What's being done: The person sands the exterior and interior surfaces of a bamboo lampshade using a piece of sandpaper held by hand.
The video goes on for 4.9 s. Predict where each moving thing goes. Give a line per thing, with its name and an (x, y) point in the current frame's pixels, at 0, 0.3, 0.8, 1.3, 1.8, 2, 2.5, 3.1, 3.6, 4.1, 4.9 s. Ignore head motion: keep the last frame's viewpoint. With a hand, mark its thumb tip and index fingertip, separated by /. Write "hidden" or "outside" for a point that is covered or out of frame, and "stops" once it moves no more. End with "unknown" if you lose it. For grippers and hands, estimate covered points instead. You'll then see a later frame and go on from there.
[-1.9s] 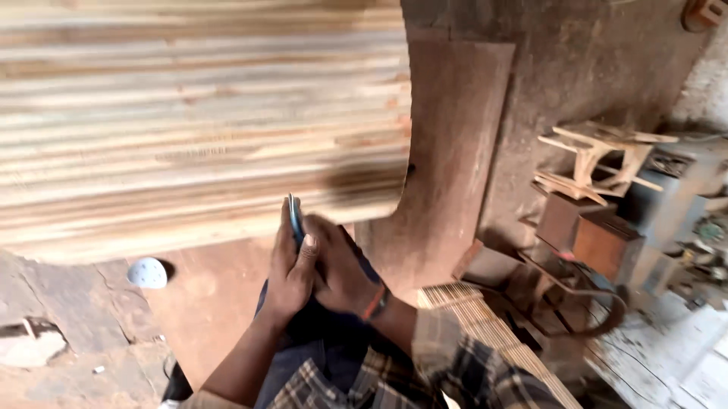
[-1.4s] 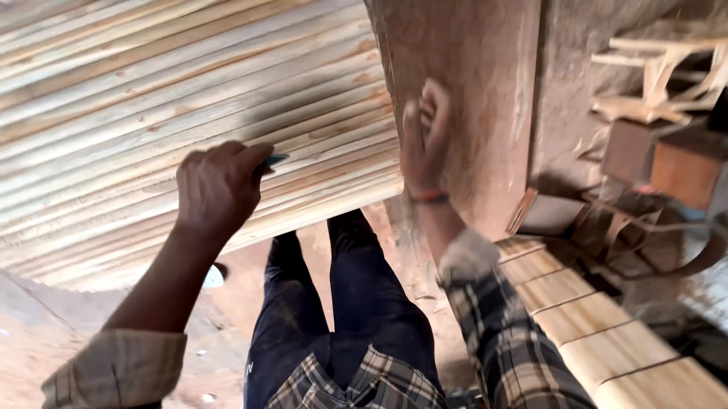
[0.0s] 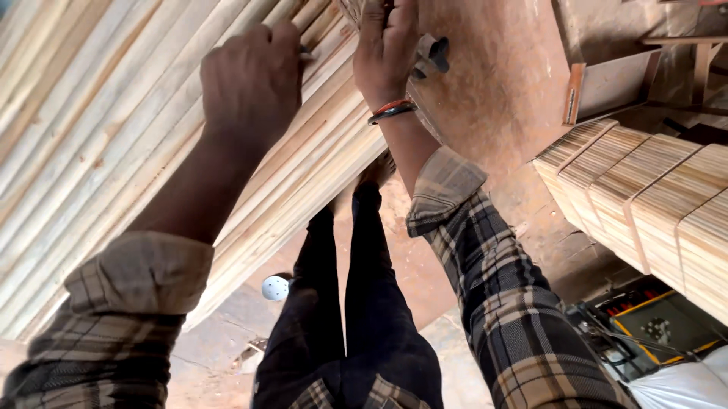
folded blue sandpaper: (305, 56) (224, 131) (226, 140) (223, 133) (234, 118) (253, 109) (223, 144) (243, 118) (214, 151) (248, 117) (223, 144)
left hand: (298, 59)/(277, 57) (251, 126)/(214, 135) (249, 126)/(219, 136) (259, 104)/(232, 106) (257, 113)/(230, 119) (263, 109)/(244, 124) (233, 141)/(215, 155) (250, 116)/(233, 130) (232, 144)/(215, 153) (250, 123)/(243, 124) (231, 143)/(227, 145)
right hand: outside/(381, 7) outside outside outside outside/(372, 3) outside/(371, 0) outside/(376, 6) outside outside outside/(379, 2) outside/(374, 8)

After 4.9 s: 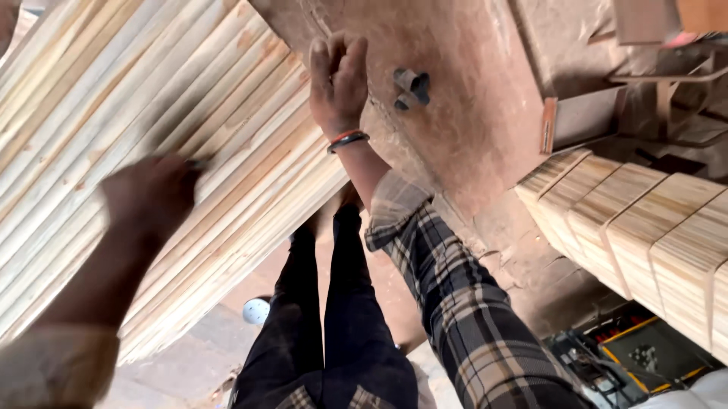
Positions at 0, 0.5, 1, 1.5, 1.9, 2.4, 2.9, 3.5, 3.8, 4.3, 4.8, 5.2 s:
folded blue sandpaper: (197, 166) (251, 48) (180, 153) (255, 116) (255, 108) (255, 127) (257, 132) (263, 126) (281, 111) (283, 111) (279, 120) (284, 108)
left hand: (204, 165)/(201, 167) (261, 66)/(240, 41) (247, 124)/(255, 91) (236, 154)/(265, 103) (231, 146)/(262, 96) (234, 157)/(267, 96) (239, 161)/(264, 97) (246, 146)/(262, 77) (258, 137)/(280, 67) (265, 119)/(292, 69) (262, 128)/(283, 80) (265, 120)/(283, 68)
right hand: (319, 41)/(334, 51) (321, 37)/(331, 43) (318, 34)/(330, 39) (313, 34)/(329, 37) (312, 35)/(327, 35) (311, 34)/(326, 36) (315, 33)/(326, 39) (331, 40)/(333, 41) (328, 44)/(332, 48) (342, 36)/(341, 41) (347, 33)/(346, 41) (339, 33)/(341, 39)

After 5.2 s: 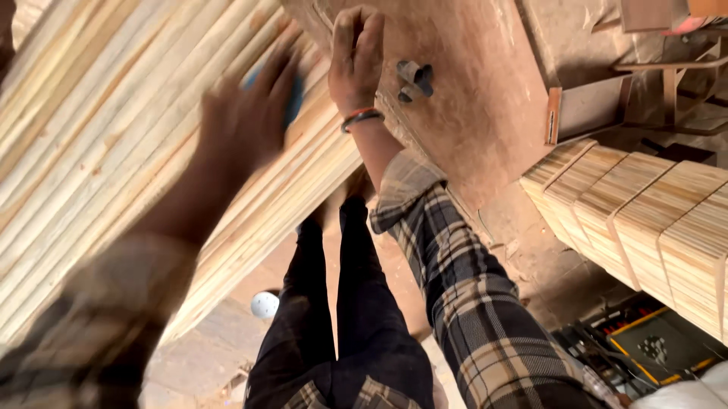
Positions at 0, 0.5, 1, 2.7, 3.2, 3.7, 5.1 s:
folded blue sandpaper: (290, 98) (308, 78) (299, 70) hidden hidden (281, 75) (206, 191)
left hand: (272, 111)/(289, 58) (292, 95)/(310, 42) (283, 85)/(299, 29) unknown

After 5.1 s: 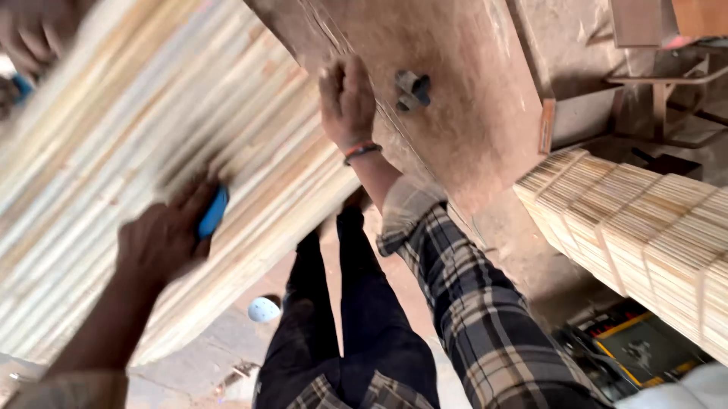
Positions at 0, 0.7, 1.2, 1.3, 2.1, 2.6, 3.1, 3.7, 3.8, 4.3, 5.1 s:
folded blue sandpaper: (212, 212) (233, 179) (209, 199) (229, 176) (255, 113) (262, 101) (270, 97) (299, 56) (294, 71) (298, 64) (243, 124)
left hand: (214, 222)/(218, 171) (235, 190)/(244, 141) (210, 210)/(215, 156) (230, 185)/(236, 136) (243, 129)/(243, 98) (263, 107)/(254, 100) (274, 94)/(264, 100) (297, 61)/(286, 69) (287, 80)/(278, 86) (284, 78)/(283, 81) (245, 131)/(238, 135)
right hand: (324, 70)/(334, 74) (328, 61)/(334, 67) (330, 57)/(335, 64) (326, 55)/(333, 59) (330, 52)/(339, 59) (328, 53)/(338, 58) (330, 51)/(341, 57) (327, 58)/(338, 64) (328, 57)/(339, 63) stops

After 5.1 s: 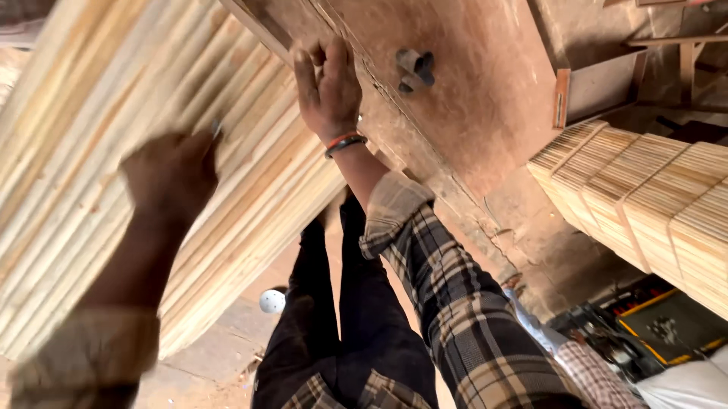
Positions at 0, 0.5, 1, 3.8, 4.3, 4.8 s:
folded blue sandpaper: (215, 131) (205, 156) (198, 158) (215, 160) (253, 101) (214, 109)
left hand: (217, 138)/(212, 143) (205, 161)/(199, 171) (203, 153)/(202, 158) (220, 157)/(215, 170) (242, 119)/(241, 119) (284, 73)/(290, 71)
right hand: (298, 51)/(316, 56) (298, 60)/(314, 64) (298, 54)/(316, 60) (310, 50)/(325, 43) (311, 52)/(328, 48) (301, 61)/(321, 66)

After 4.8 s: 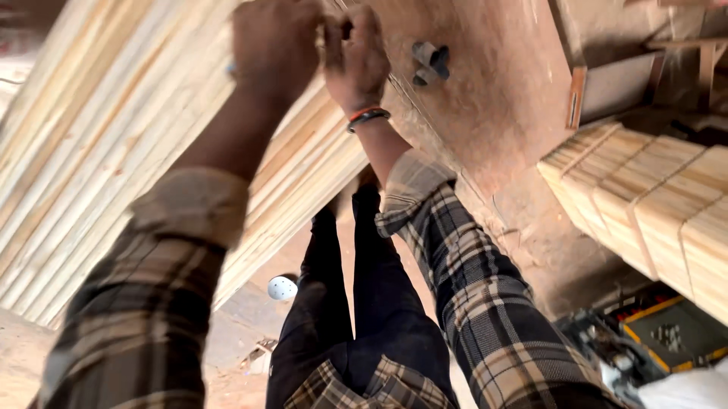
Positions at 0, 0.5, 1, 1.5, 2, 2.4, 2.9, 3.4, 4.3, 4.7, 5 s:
folded blue sandpaper: (232, 68) (280, 1) (276, 24) (265, 42) (241, 82) (201, 128) (271, 53) (280, 4) (215, 111) (227, 97) (280, 12)
left hand: (307, 32)/(313, 31) (284, 10)/outside (276, 35)/(256, 25) (278, 51)/(248, 61) (246, 85)/(218, 99) (215, 121)/(189, 134) (269, 62)/(256, 64) (281, 14)/(261, 21) (228, 113)/(209, 121) (237, 98)/(215, 117) (283, 21)/(269, 24)

